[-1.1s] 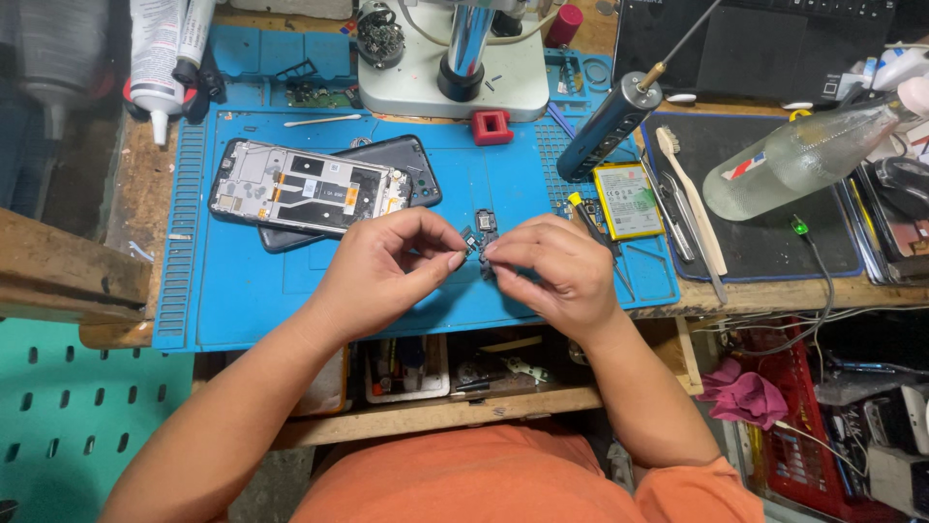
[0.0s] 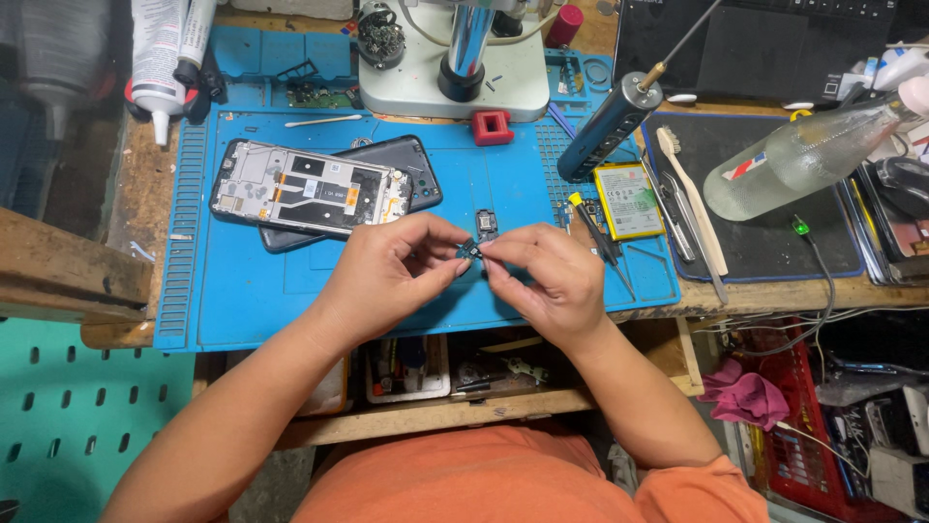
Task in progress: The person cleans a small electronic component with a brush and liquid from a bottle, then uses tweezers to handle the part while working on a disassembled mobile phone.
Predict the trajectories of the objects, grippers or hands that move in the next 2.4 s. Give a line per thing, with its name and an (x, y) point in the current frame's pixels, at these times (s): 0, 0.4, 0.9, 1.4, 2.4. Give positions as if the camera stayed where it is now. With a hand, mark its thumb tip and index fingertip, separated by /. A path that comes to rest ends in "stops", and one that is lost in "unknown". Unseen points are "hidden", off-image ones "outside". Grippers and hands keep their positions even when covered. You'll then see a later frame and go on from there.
right hand: (489, 263)/(488, 245) (485, 261)/(481, 244) (499, 258)/(501, 227) (493, 262)/(492, 243) (496, 267)/(502, 237)

